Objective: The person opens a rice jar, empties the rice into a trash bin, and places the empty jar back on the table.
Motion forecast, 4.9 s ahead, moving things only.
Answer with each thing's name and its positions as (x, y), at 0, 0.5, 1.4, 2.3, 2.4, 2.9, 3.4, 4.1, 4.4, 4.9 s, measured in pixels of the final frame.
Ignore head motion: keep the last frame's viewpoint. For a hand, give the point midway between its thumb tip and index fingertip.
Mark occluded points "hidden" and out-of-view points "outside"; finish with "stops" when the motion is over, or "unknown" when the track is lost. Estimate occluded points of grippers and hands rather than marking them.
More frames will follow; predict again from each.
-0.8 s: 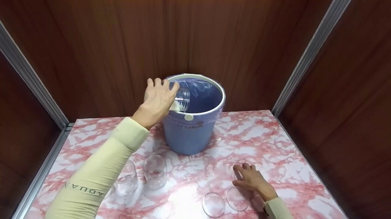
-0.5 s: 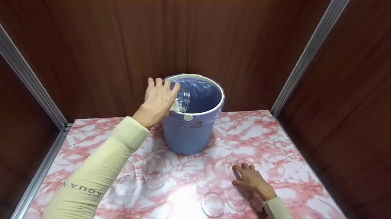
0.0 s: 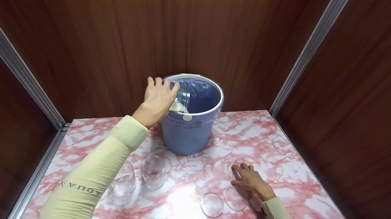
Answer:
clear plastic rice jar: (172, 98) (172, 98) (173, 97) (173, 96) (173, 95) (175, 94) (180, 89) (176, 87) (177, 89) (168, 82)
left hand: (174, 93) (175, 92) (177, 92) (180, 91) (180, 91) (185, 91) (186, 91) (183, 90) (183, 92) (172, 77)

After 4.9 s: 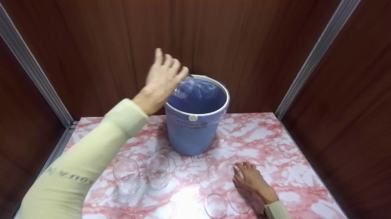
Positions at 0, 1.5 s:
clear plastic rice jar: (175, 82) (94, 143)
left hand: (179, 78) (97, 143)
right hand: (238, 168) (230, 159)

